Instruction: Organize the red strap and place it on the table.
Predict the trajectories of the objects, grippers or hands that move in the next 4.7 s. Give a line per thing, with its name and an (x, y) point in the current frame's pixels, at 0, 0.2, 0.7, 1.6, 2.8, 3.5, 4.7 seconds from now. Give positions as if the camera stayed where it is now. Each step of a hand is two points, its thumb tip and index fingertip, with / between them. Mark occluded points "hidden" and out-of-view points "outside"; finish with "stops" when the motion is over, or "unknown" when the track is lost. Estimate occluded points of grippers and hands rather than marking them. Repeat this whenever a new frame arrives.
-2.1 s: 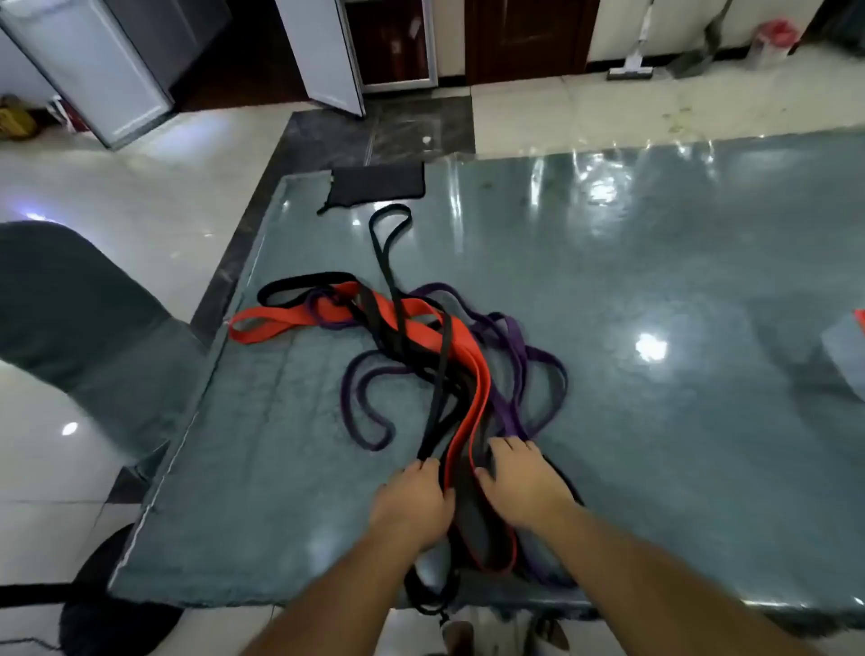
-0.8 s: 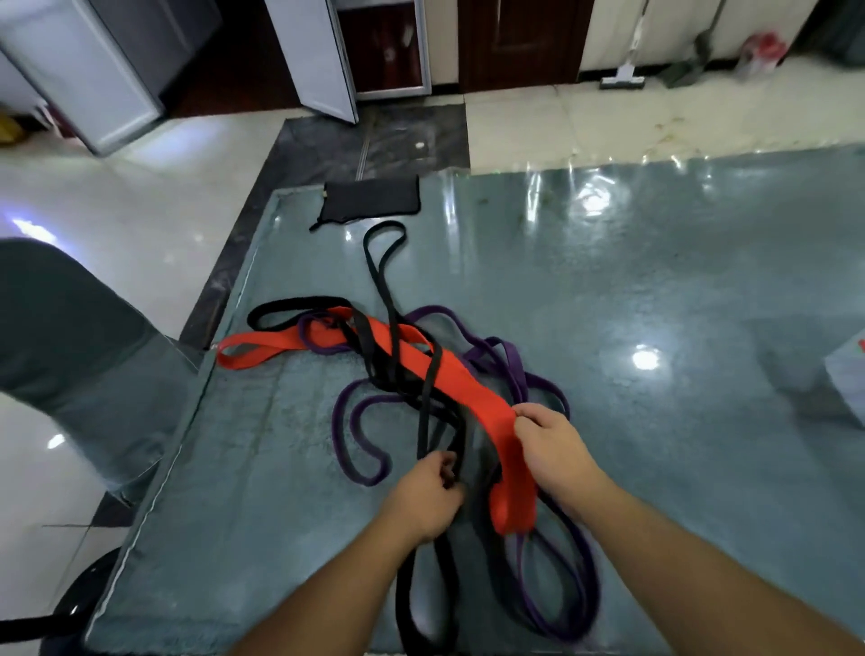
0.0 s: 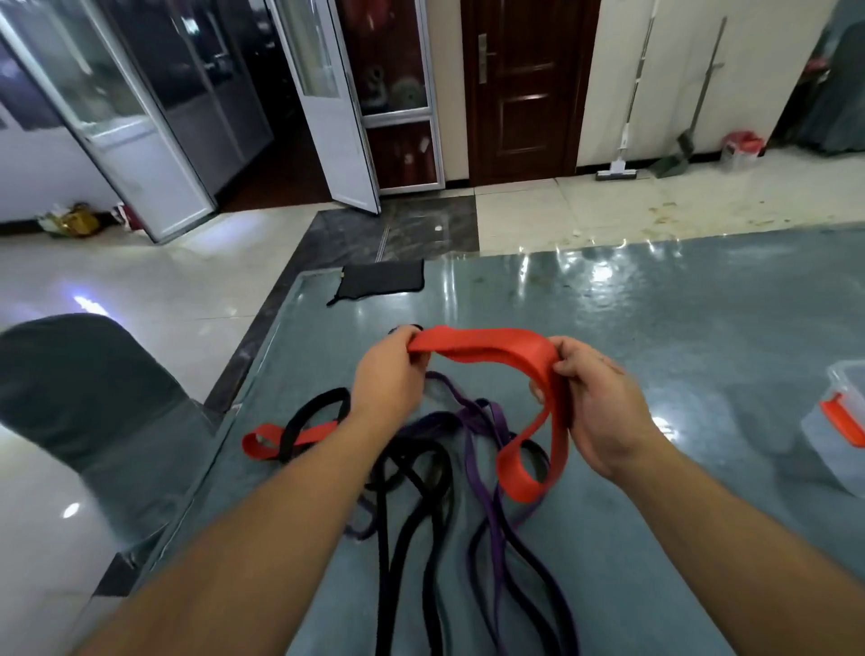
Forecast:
red strap: (500, 346) (464, 332) (460, 280) (495, 311) (655, 503) outside hidden
left hand: (425, 346)/(425, 346) (398, 298)/(412, 285) (434, 217)/(466, 178) (472, 391)/(470, 359) (663, 494)/(665, 498) outside outside
right hand: (550, 371)/(529, 361) (494, 395)/(504, 368) (412, 331)/(431, 319) (472, 250)/(477, 247) (755, 479)/(756, 505) outside unknown

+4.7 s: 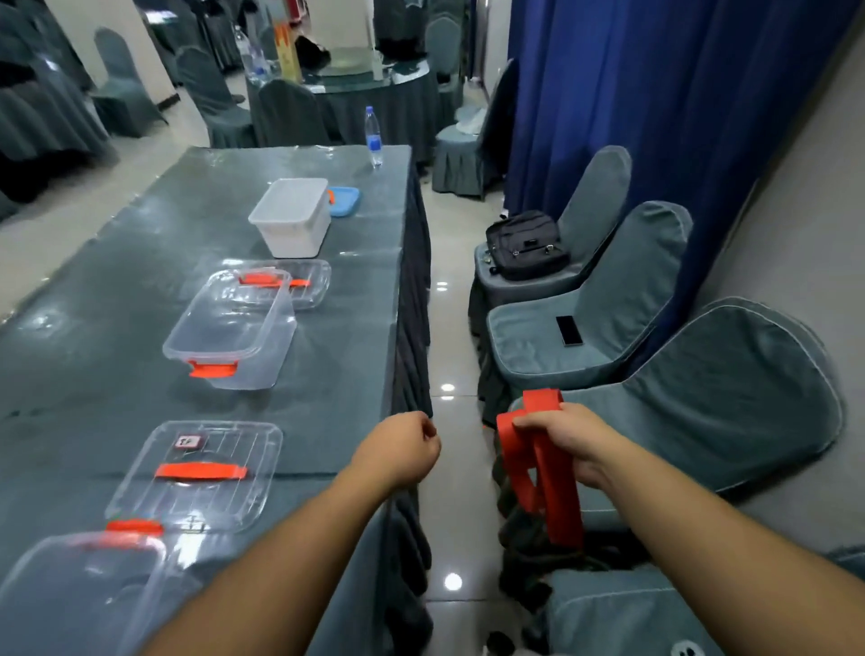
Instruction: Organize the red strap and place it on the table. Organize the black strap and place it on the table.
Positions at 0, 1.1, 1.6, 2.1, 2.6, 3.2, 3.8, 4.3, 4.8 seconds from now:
red strap: (543, 463) (474, 214) (406, 155) (359, 165) (368, 218) (359, 223) (355, 216) (355, 204) hidden
left hand: (433, 435)/(430, 438) (412, 232)/(409, 238) (358, 212)/(356, 217) (333, 216)/(332, 225) (343, 242)/(341, 252) (350, 256)/(350, 265) (354, 259)/(355, 268) (336, 281)/(336, 292) (385, 419)/(389, 436)
right hand: (512, 424)/(517, 421) (455, 204)/(458, 207) (390, 147)/(392, 149) (343, 166)/(343, 168) (346, 232)/(352, 236) (353, 232)/(358, 229) (350, 224)/(356, 222) (344, 249)/(347, 255) (351, 382)/(325, 393)

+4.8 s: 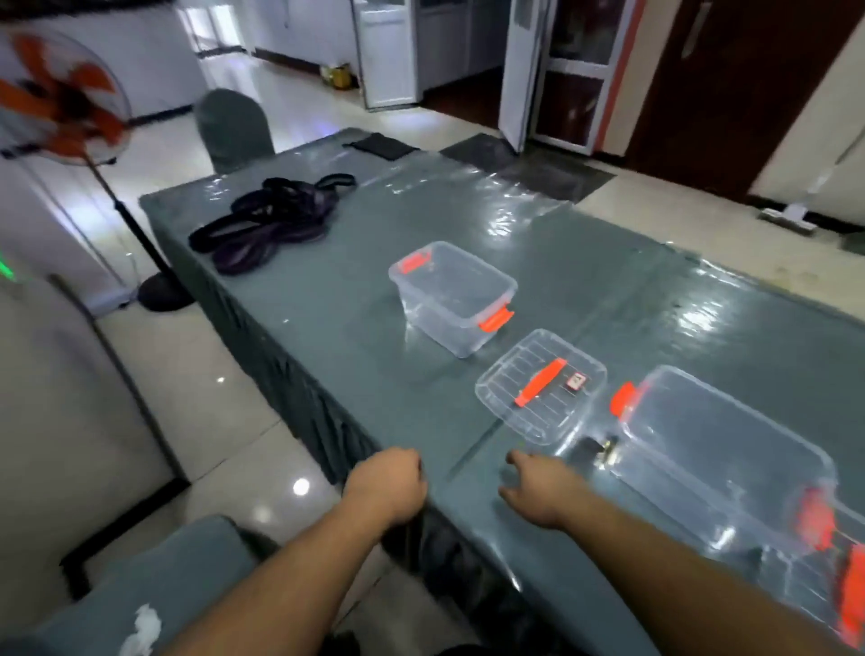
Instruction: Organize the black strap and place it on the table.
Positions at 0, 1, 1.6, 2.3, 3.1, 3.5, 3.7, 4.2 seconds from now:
left hand: (423, 473)/(414, 475) (176, 347)/(159, 347) (141, 289)/(135, 291) (151, 232)/(150, 236) (231, 217)/(240, 221) (237, 224)/(249, 227) (236, 225)/(247, 228) (240, 233)/(250, 225)
right hand: (501, 484)/(514, 462) (246, 338)/(260, 327) (199, 272)/(217, 262) (221, 233)/(240, 234) (265, 228)/(286, 240) (256, 232)/(271, 248) (256, 231)/(271, 247) (260, 216)/(268, 220)

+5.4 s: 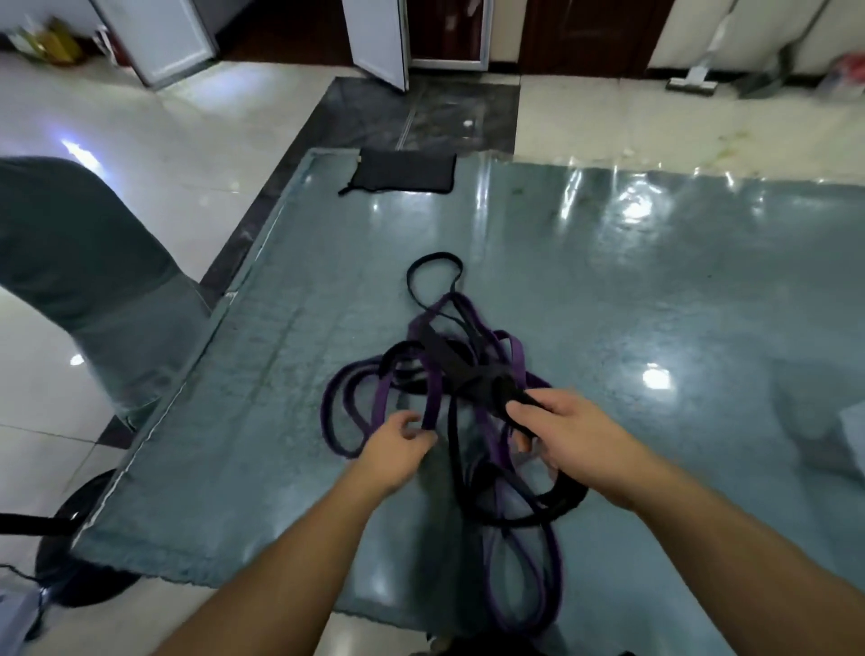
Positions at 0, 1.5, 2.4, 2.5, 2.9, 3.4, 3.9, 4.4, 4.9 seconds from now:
black strap: (480, 385) outside outside outside outside outside (783, 326) (778, 344) (702, 389)
purple strap: (426, 399) (597, 387) (597, 387) (597, 387) (584, 425) (583, 430) (597, 384) (565, 401) (576, 411)
left hand: (436, 434)/(417, 414) outside outside outside (748, 355)/(729, 282) (696, 384)/(678, 368) (669, 171)/(697, 152) (671, 260)/(697, 223) (681, 73)/(663, 126)

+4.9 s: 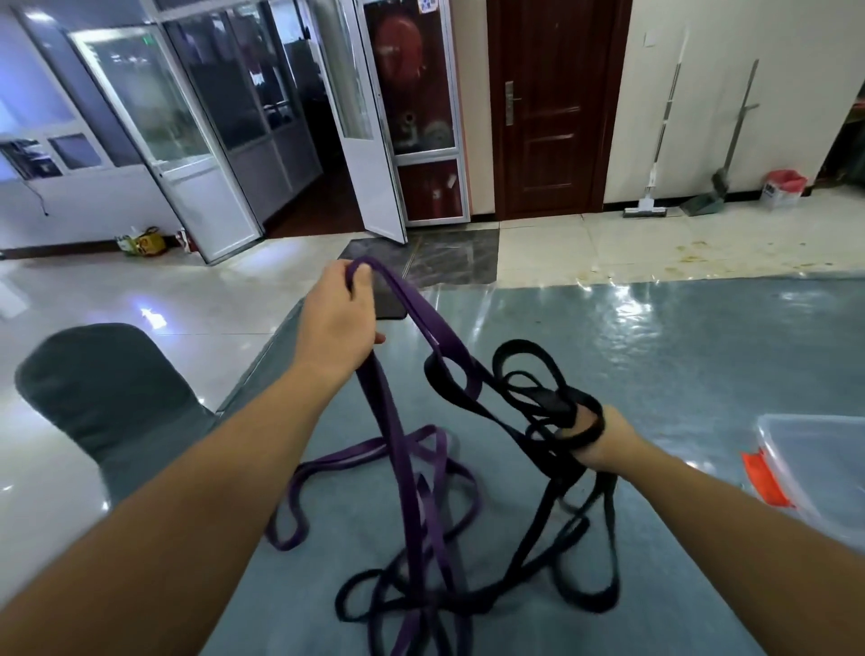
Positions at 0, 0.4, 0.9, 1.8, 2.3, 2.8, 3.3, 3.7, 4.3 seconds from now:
black strap: (547, 453) (556, 450) (562, 493) (666, 216) (830, 231) outside outside outside outside
purple strap: (403, 467) (403, 453) (416, 453) (414, 491) (422, 474) stops
left hand: (356, 260)/(367, 281) (374, 294)/(379, 299) (398, 305)/(419, 305) (397, 448)/(405, 419) (609, 510)/(608, 432) (852, 611)/(835, 624) outside outside outside
right hand: (554, 431)/(556, 431) (565, 418)/(570, 423) (546, 405)/(546, 403) (596, 26)/(607, 49) outside/(723, 18) unknown

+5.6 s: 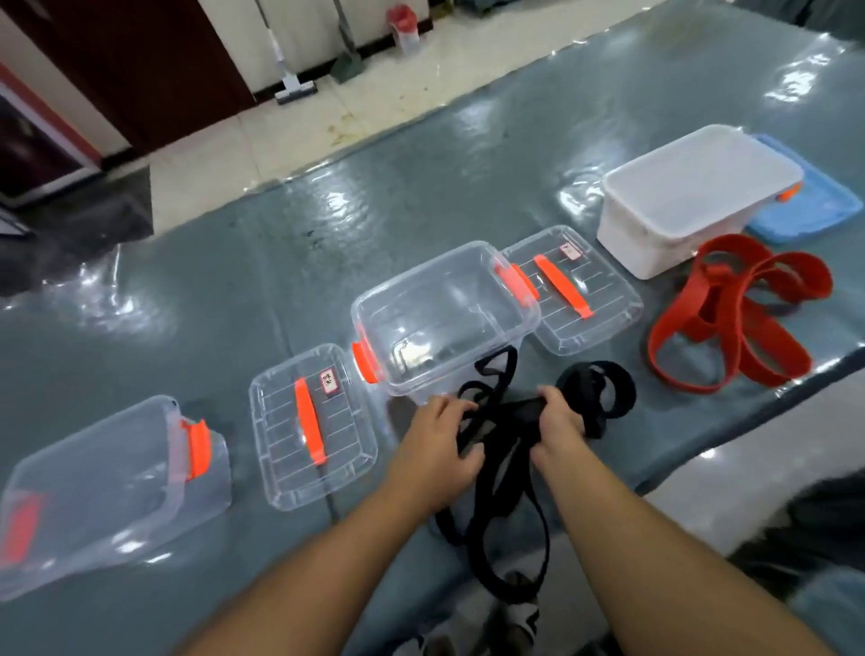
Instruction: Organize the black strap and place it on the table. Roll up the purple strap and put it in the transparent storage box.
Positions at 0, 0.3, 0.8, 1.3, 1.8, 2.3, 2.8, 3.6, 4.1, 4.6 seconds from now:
black strap: (514, 440) (501, 422) (506, 420) (501, 412) (490, 399) (490, 399) hidden hidden hidden hidden
left hand: (478, 446)/(476, 408) (531, 570)/(558, 546) (476, 584)/(460, 547) (432, 541)/(450, 515) (308, 605)/(316, 561) outside outside outside outside outside
right hand: (529, 390)/(525, 400) (533, 363)/(527, 384) (527, 419)/(530, 447) (512, 494)/(519, 500) (389, 538)/(406, 541) outside outside outside outside outside

